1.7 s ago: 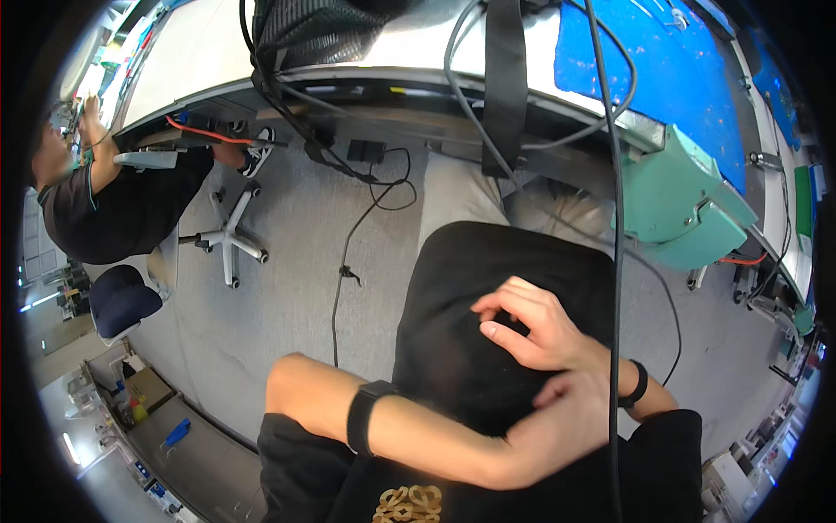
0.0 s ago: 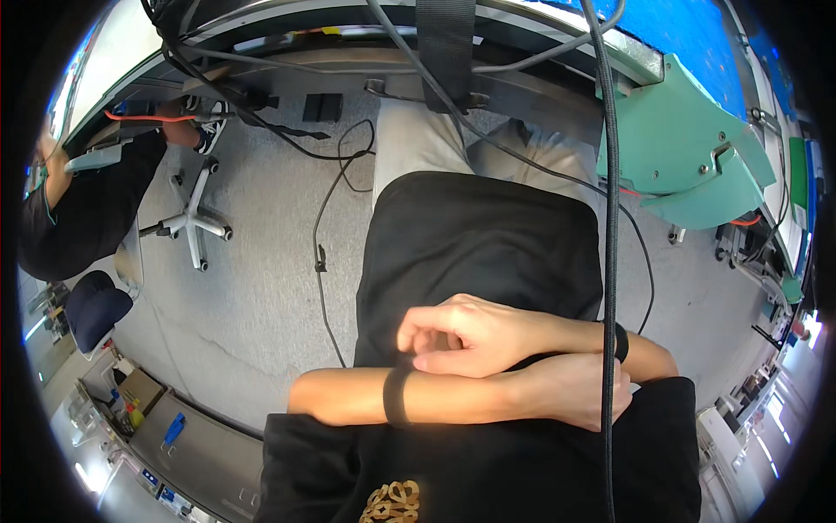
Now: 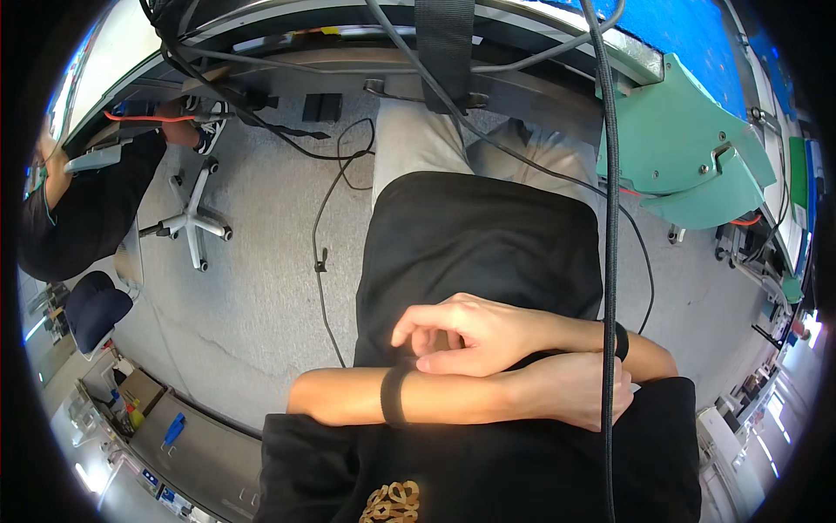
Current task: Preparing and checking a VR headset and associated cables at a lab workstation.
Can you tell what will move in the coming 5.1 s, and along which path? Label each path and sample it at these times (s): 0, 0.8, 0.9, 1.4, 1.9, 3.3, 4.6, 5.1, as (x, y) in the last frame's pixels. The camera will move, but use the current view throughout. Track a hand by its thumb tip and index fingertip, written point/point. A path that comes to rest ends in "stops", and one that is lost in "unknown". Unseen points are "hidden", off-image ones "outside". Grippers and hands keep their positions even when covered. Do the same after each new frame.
left hand: (604, 392)/(589, 388) (610, 420)/(591, 414) (610, 417)/(589, 413) (582, 388)/(572, 388) (584, 403)/(568, 408) (539, 275)/(531, 265) (482, 252)/(477, 271) (478, 260)/(478, 271)
right hand: (415, 356)/(417, 353) (441, 390)/(416, 379) (443, 393)/(420, 379) (431, 367)/(406, 363) (422, 356)/(407, 342) (363, 161)/(372, 170) (374, 112)/(372, 132) (374, 116)/(369, 134)

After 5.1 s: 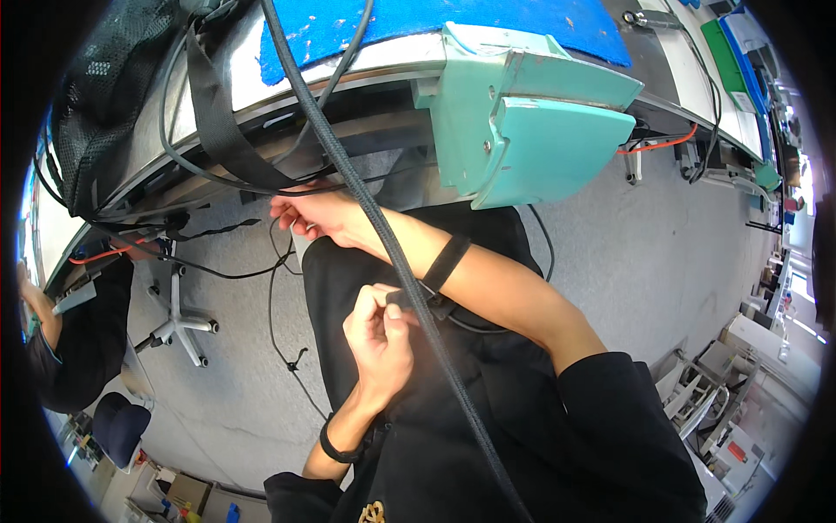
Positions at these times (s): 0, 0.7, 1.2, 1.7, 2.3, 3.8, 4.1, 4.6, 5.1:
left hand: (392, 300)/(397, 309) (444, 305)/(429, 299) (462, 302)/(463, 278) (107, 206)/(43, 217) (110, 99)/(119, 93) unknown
right hand: (273, 200)/(275, 217) (312, 192)/(311, 206) (277, 206)/(280, 222) (360, 281)/(337, 235) (438, 37)/(441, 15) unknown

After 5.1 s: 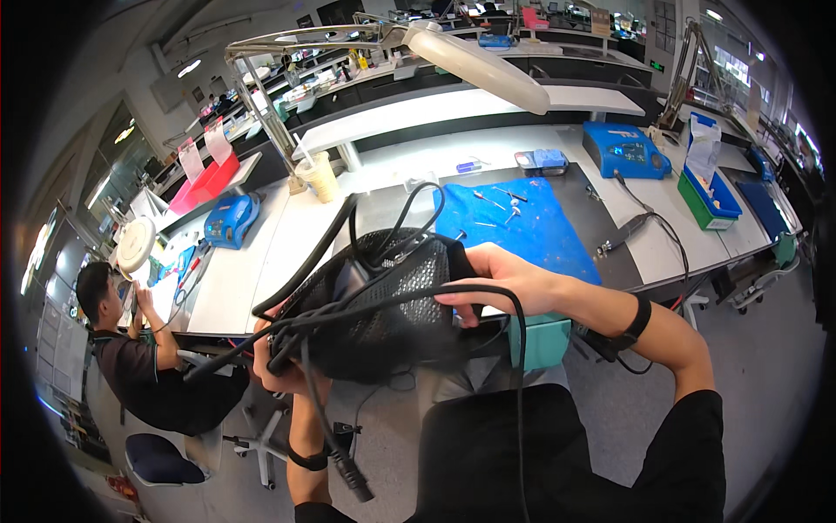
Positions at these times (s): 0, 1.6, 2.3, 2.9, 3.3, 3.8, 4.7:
black mesh bag with cables: (376, 303) (388, 399) (326, 514) (381, 509) (462, 459) (516, 465) (510, 448)
left hand: (294, 339)/(280, 313) (304, 396)/(297, 343) (194, 486)/(178, 433) (253, 471)/(242, 419) (373, 472)/(365, 429) (482, 471)/(479, 459) (479, 467)/(481, 451)
right hand: (434, 297)/(445, 307) (614, 296)/(620, 270) (678, 358)/(673, 333) (662, 395)/(665, 369) (648, 405)/(651, 385) (648, 446)/(648, 437) (579, 464)/(583, 431)

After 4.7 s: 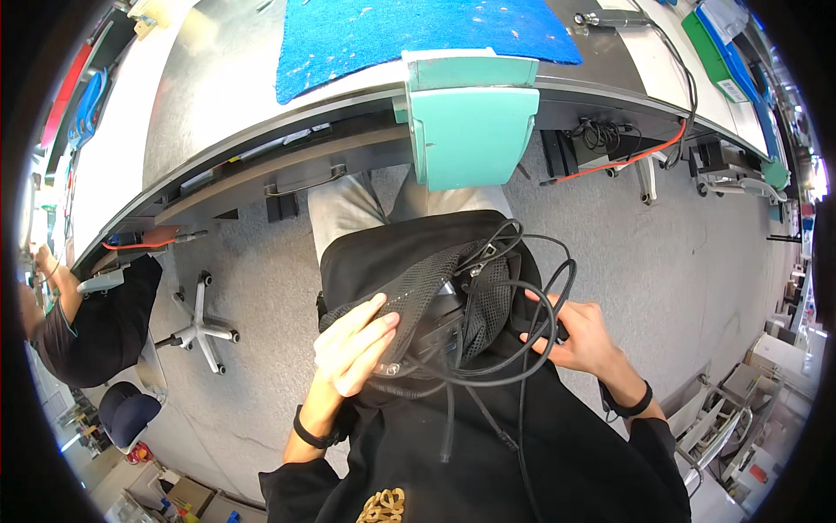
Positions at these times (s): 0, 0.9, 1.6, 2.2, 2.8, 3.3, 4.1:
black mesh bag with cables: (431, 314) (432, 319) (358, 318) (238, 306) (329, 350) (412, 338) (428, 351)
left hand: (388, 348)/(387, 325) (395, 349)/(392, 329) (248, 338)/(235, 300) (144, 364)/(137, 339) (339, 431)/(313, 412) (417, 426)/(417, 407) (357, 324)/(344, 260)
right hand: (530, 339)/(536, 291) (507, 301)/(519, 290) (656, 181)/(645, 145) (438, 326)/(401, 246) (388, 248)/(352, 282) (466, 267)/(447, 274) (448, 295)/(416, 304)

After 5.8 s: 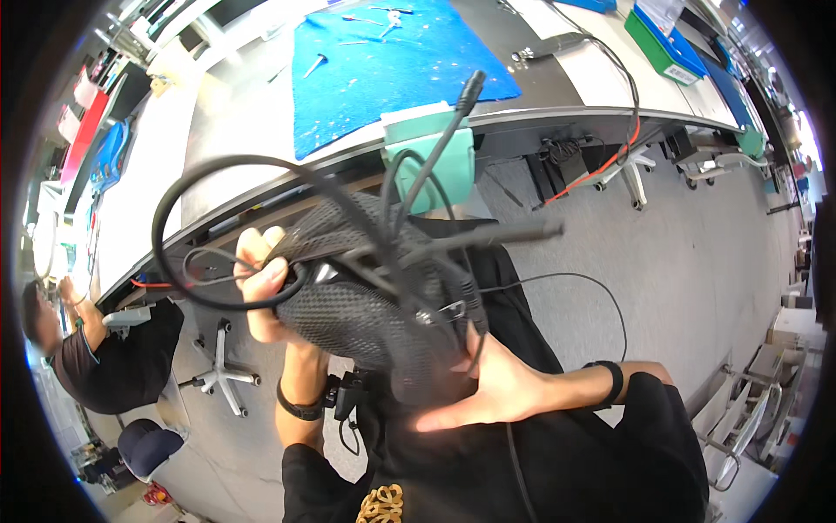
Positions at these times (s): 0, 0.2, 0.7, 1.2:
black mesh bag with cables: (372, 290) (379, 293) (379, 281) (385, 238)
left hand: (270, 268)/(265, 276) (285, 281)/(270, 290) (239, 292)/(217, 299) (112, 277)/(103, 190)
right hand: (428, 426)/(417, 304) (461, 379)/(445, 291) (514, 361)/(479, 282) (615, 322)/(580, 220)

